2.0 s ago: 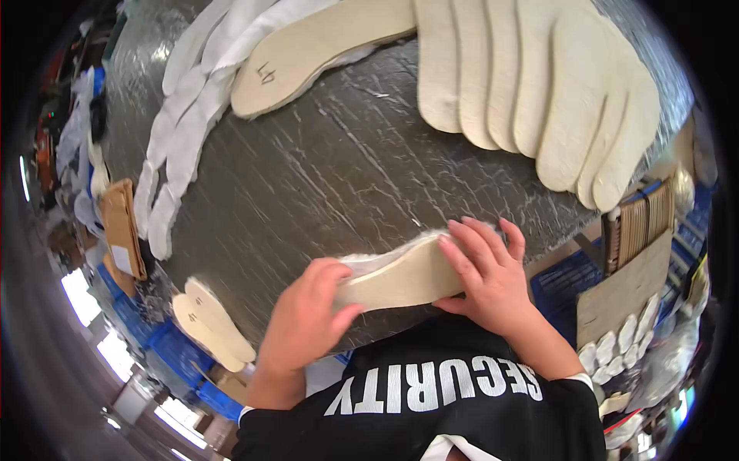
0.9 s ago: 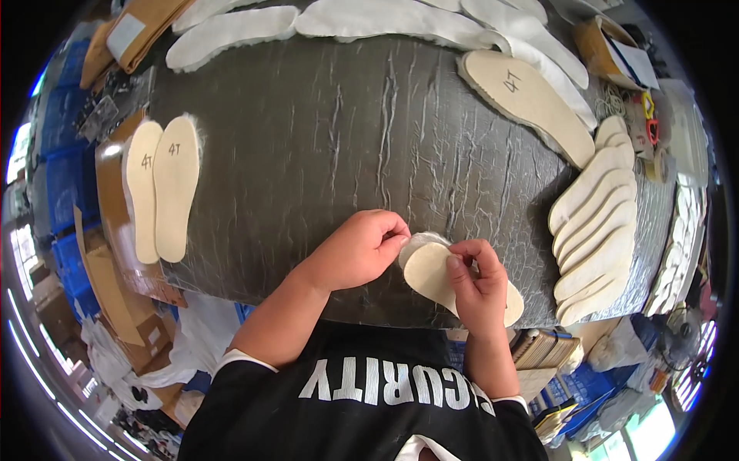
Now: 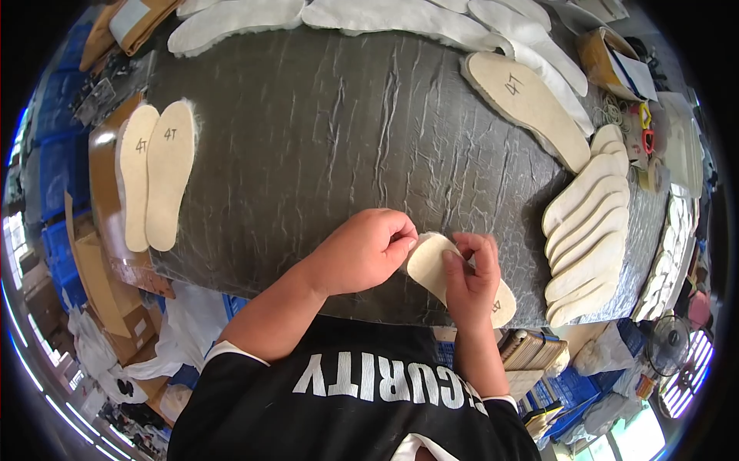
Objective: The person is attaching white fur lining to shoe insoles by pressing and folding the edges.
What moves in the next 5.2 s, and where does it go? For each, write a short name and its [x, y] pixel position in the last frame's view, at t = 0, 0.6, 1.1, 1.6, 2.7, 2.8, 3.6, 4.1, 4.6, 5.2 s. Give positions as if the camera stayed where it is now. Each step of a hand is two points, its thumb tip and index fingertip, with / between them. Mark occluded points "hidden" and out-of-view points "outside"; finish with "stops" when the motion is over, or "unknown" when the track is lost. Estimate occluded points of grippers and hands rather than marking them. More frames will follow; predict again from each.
beige insole marked 47 with white fur lining: [460, 280] [444, 274] [426, 272] [429, 283] [436, 326] [439, 321] [409, 315] [400, 314] [400, 316] [409, 336]
left hand: [409, 243]/[407, 247] [400, 252]/[409, 231] [388, 245]/[395, 232] [402, 219]/[407, 212] [437, 306]/[436, 309] [418, 288]/[422, 291] [417, 311]/[426, 307] [404, 312]/[413, 310] [407, 310]/[417, 309] [407, 324]/[414, 328]
right hand: [444, 254]/[451, 242] [408, 273]/[440, 251] [433, 294]/[447, 268] [434, 265]/[429, 268] [417, 285]/[406, 296] [453, 279]/[437, 283] [416, 293]/[416, 299] [411, 295]/[408, 298] [418, 302]/[410, 298] [409, 359]/[410, 341]

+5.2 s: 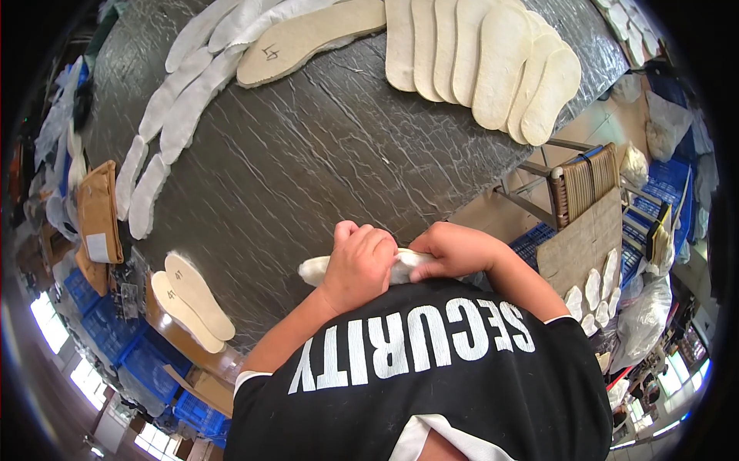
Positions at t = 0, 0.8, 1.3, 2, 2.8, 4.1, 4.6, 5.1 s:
beige insole marked 47 with white fur lining: [398, 266] [390, 271] [389, 267] [393, 266] [382, 255] [381, 219] [381, 214] [379, 199]
left hand: [389, 259]/[389, 258] [370, 275]/[365, 265] [368, 276]/[363, 271] [377, 265]/[376, 268] [374, 250]/[371, 246] [350, 237]/[342, 213] [370, 245]/[361, 198] [360, 224]/[353, 201]
right hand: [412, 285]/[413, 268] [414, 267]/[419, 263] [407, 259]/[416, 257] [390, 254]/[393, 246] [395, 274]/[380, 248] [404, 209]/[402, 188] [398, 244]/[383, 186] [407, 202]/[406, 185]

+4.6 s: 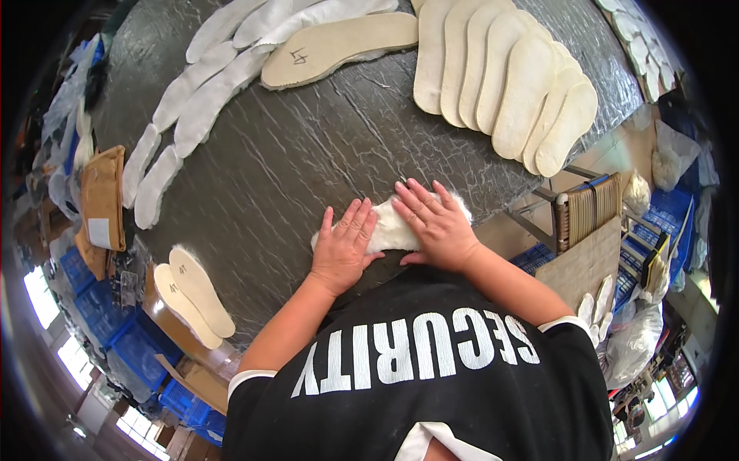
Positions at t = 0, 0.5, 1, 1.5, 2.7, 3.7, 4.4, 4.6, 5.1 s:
beige insole marked 47 with white fur lining: [391, 227] [394, 218] [399, 238] [407, 264] [405, 260] [412, 258] [414, 263] [415, 264] [409, 261]
left hand: [378, 256]/[374, 210] [372, 237]/[368, 215] [390, 235]/[388, 225] [398, 266]/[399, 264] [395, 254]/[396, 250] [405, 271]/[406, 271] [399, 258]/[401, 255] [400, 259]/[403, 255] [394, 262]/[394, 246]
right hand: [405, 258]/[397, 201] [420, 221]/[421, 203] [408, 226]/[410, 213] [405, 259]/[408, 254] [414, 271]/[409, 245] [431, 251]/[428, 245] [425, 269]/[425, 251] [429, 289]/[426, 253] [426, 277]/[429, 255]

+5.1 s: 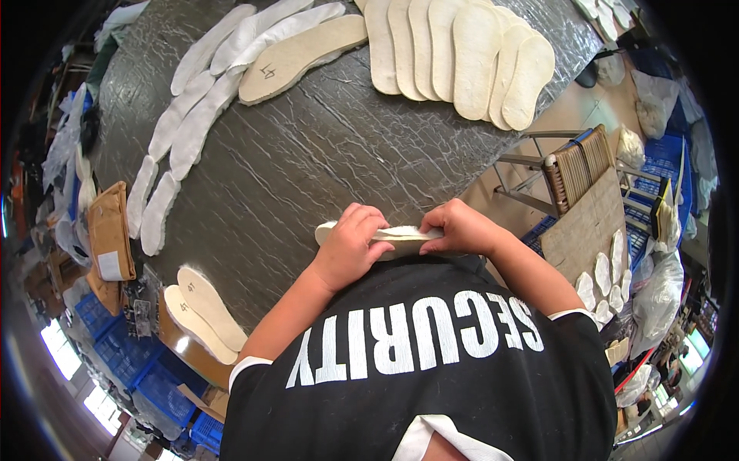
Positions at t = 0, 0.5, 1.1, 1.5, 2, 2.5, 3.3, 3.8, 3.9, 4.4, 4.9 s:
beige insole marked 47 with white fur lining: [401, 239] [400, 239] [403, 240] [385, 239] [388, 225] [229, 274] [204, 286] stops
beige insole marked 47 with white fur lining: [300, 53] [300, 53] [300, 53] [300, 53] [300, 53] [300, 53] [290, 96] [250, 249] [259, 260] [327, 222] [336, 219]
left hand: [388, 245]/[384, 228] [389, 247]/[383, 235] [391, 246]/[391, 237] [374, 241]/[361, 231] [389, 239]/[369, 194] [236, 306]/[229, 302] [265, 149]/[262, 147] [230, 236]/[203, 217] [262, 245]/[237, 221] [315, 270]/[307, 251] [305, 267]/[297, 260]

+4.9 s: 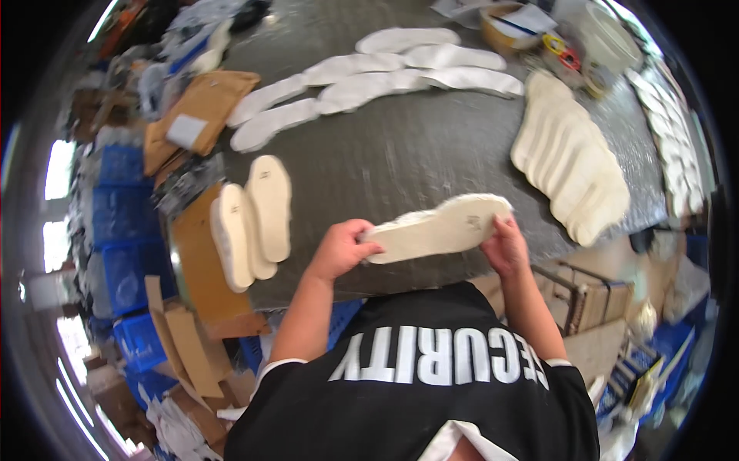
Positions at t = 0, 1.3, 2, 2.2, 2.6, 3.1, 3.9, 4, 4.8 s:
beige insole marked 47 with white fur lining: [436, 229] [402, 224] [354, 217] [369, 220] [448, 178] [621, 162] [642, 155] stops
white fur lining piece: [473, 80] [473, 80] [473, 80] [473, 80] [473, 80] [473, 80] [473, 80] [480, 83] [434, 206]
left hand: [384, 250]/[379, 240] [356, 264]/[354, 254] [339, 271]/[334, 265] [349, 274]/[345, 265] [377, 240]/[378, 216] [449, 211]/[448, 207] [464, 132]/[465, 122] [441, 106]/[442, 93] [424, 226]/[422, 221]
right hand: [496, 218]/[492, 203] [471, 209]/[456, 192] [400, 227]/[392, 222] [395, 218]/[385, 214] [477, 179]/[474, 168] [634, 184]/[632, 176] [592, 237]/[603, 224] [593, 240]/[604, 227] [434, 224]/[425, 204]

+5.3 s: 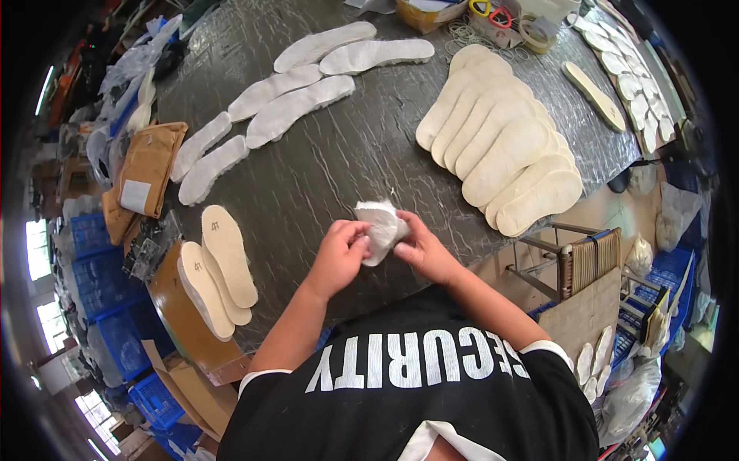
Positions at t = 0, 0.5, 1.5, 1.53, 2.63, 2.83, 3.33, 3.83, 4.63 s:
white fur lining piece: [379, 230] [409, 232] [378, 262] [377, 263] [372, 263] [371, 265] [381, 263] [402, 255] [402, 255]
plain beige insole marked 47: [505, 161] [505, 161] [505, 161] [505, 161] [505, 161] [505, 161] [505, 161] [503, 160] [458, 226]
left hand: [363, 238]/[367, 228] [406, 262]/[380, 236] [316, 273]/[323, 263] [309, 277]/[317, 267] [317, 296]/[317, 292] [311, 299]/[313, 294] [289, 303]/[289, 296] [460, 186]/[457, 190] [436, 310]/[411, 274]
right hand: [389, 245]/[390, 221] [421, 234]/[418, 216] [389, 255]/[381, 244] [392, 252]/[384, 243] [439, 239]/[436, 227] [424, 250]/[419, 240] [421, 247]/[420, 240] [472, 230]/[477, 214] [453, 223]/[439, 206]

